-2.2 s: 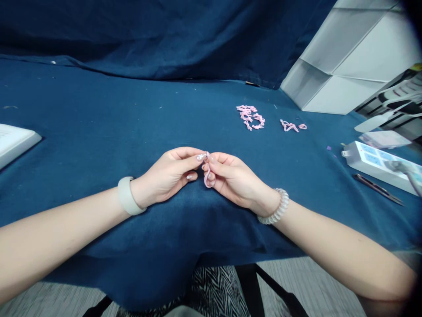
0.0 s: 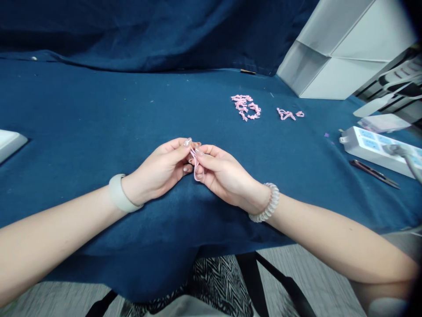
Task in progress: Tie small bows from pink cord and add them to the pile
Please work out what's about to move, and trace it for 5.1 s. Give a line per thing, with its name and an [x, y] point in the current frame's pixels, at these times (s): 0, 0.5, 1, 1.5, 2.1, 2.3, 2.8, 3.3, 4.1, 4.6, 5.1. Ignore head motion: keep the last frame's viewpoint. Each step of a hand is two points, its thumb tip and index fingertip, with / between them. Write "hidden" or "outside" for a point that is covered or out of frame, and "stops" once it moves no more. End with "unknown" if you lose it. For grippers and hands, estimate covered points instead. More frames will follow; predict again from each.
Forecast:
pink cord: [196, 165] [190, 159] [192, 155] [190, 152] [192, 153] [193, 152] [193, 152] [194, 150] [197, 145] [203, 135] [187, 144]
left hand: [194, 143]/[197, 151] [189, 139]/[189, 147] [190, 138]/[185, 145] [186, 134]/[183, 142] [183, 135]/[183, 142] [184, 135]/[183, 142] [183, 136]/[184, 143] [183, 134]/[183, 142] [179, 138]/[183, 133] [199, 154]/[206, 153] [201, 147]/[210, 144]
right hand: [192, 152]/[199, 154] [196, 163]/[200, 151] [195, 166]/[201, 157] [195, 166]/[193, 161] [201, 158]/[196, 165] [201, 154]/[195, 156] [197, 161]/[199, 166] [203, 146]/[205, 167] [208, 142]/[212, 163] [213, 125]/[214, 145] [193, 151]/[199, 166]

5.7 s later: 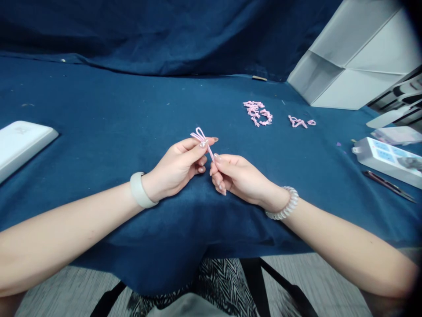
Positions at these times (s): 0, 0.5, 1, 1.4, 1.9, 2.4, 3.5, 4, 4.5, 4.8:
pink cord: [206, 145] [206, 146] [207, 148] [208, 146] [204, 153] [204, 151] [207, 152] [212, 159] [213, 157] [216, 161]
left hand: [212, 143]/[217, 144] [214, 140]/[216, 145] [219, 144]/[212, 147] [220, 152]/[213, 145] [219, 146]/[204, 148] [214, 139]/[214, 141] [207, 137]/[210, 148] [214, 145]/[215, 152] [217, 150]/[202, 152] [223, 157]/[207, 156]
right hand: [211, 158]/[213, 173] [210, 159]/[212, 176] [206, 163]/[210, 180] [205, 167]/[210, 181] [205, 164]/[209, 182] [207, 166]/[211, 183] [215, 151]/[220, 162] [215, 152]/[222, 165] [219, 152]/[227, 164] [219, 152]/[227, 165]

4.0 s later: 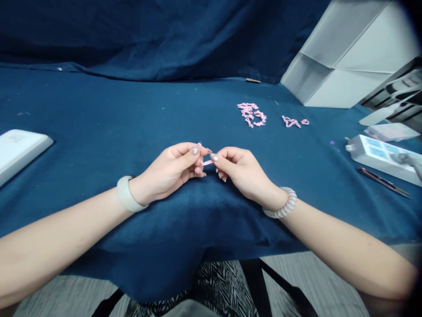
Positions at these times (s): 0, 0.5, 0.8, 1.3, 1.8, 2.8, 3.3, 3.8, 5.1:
pink cord: [204, 162] [206, 160] [209, 163] [210, 166] [206, 160] [208, 179] [211, 172] [203, 159] [198, 155]
left hand: [205, 148]/[207, 155] [209, 153]/[196, 155] [215, 159]/[200, 159] [216, 163]/[206, 166] [208, 152]/[200, 153] [213, 160]/[211, 144] [213, 165]/[206, 152] [207, 153]/[194, 146] [206, 149]/[186, 146]
right hand: [207, 155]/[216, 167] [212, 154]/[220, 166] [211, 155]/[220, 167] [211, 156]/[218, 168] [212, 150]/[221, 165] [205, 163]/[204, 176] [208, 158]/[208, 166] [211, 149]/[211, 168] [205, 164]/[214, 174]

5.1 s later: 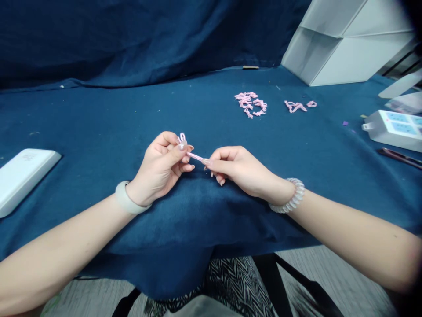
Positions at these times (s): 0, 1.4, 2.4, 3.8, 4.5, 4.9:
pink cord: [191, 154] [199, 156] [209, 180] [204, 165] stops
left hand: [196, 147]/[178, 146] [198, 154]/[191, 150] [211, 167]/[211, 144] [208, 158]/[202, 166] [210, 157]/[206, 166] [209, 154]/[205, 164]
right hand: [200, 163]/[211, 172] [202, 155]/[213, 166] [198, 168]/[195, 174] [210, 147]/[210, 152] [201, 158]/[202, 160] [205, 152]/[205, 160]

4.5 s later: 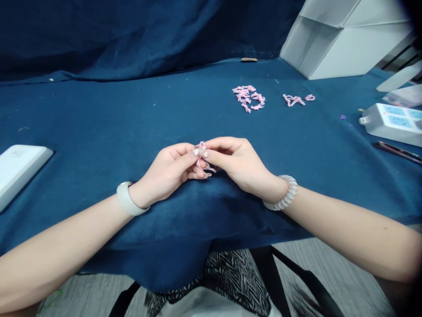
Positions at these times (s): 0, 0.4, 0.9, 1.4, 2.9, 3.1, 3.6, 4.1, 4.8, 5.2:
pink cord: [200, 159] [200, 157] [202, 157] [202, 158] [202, 170] [202, 171] [203, 175] [202, 175] [210, 162] [215, 157]
left hand: [206, 151]/[203, 161] [206, 148]/[202, 158] [206, 149]/[203, 158] [207, 150]/[203, 159] [213, 163]/[204, 173] [214, 163]/[203, 172] [214, 168]/[210, 177] [214, 168]/[209, 171] [217, 168]/[210, 169] [220, 170]/[213, 171]
right hand: [197, 152]/[198, 154] [201, 146]/[201, 154] [199, 148]/[200, 154] [200, 146]/[201, 154] [202, 154]/[204, 169] [201, 153]/[203, 168] [201, 159]/[202, 177] [198, 158]/[201, 174] [206, 138]/[209, 154] [216, 129]/[216, 143]

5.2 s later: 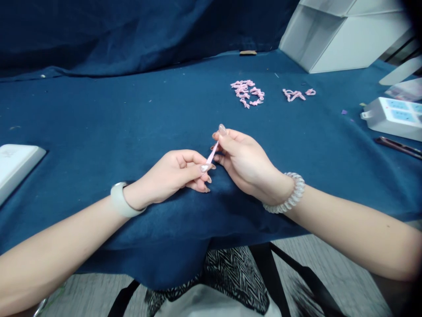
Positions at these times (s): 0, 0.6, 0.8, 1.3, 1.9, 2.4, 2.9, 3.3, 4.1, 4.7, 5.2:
pink cord: [212, 155] [216, 161] [212, 161] [203, 161] [200, 163] [197, 168] [198, 166] [197, 159] [199, 159] [198, 159] [196, 169]
left hand: [217, 169]/[210, 170] [210, 179]/[213, 183] [210, 179]/[212, 170] [217, 168]/[211, 164] [210, 160]/[205, 168] [207, 160]/[203, 167] [206, 159]/[206, 162] [201, 156]/[203, 160] [206, 159]/[205, 164] [207, 160]/[203, 169] [211, 168]/[200, 187]
right hand: [213, 126]/[213, 140] [211, 128]/[211, 141] [205, 132]/[208, 147] [199, 141]/[205, 163] [201, 137]/[192, 139] [194, 151]/[191, 152] [199, 146]/[200, 151] [203, 138]/[199, 147] [199, 142]/[200, 148] [198, 141]/[198, 160] [196, 161]/[185, 164]

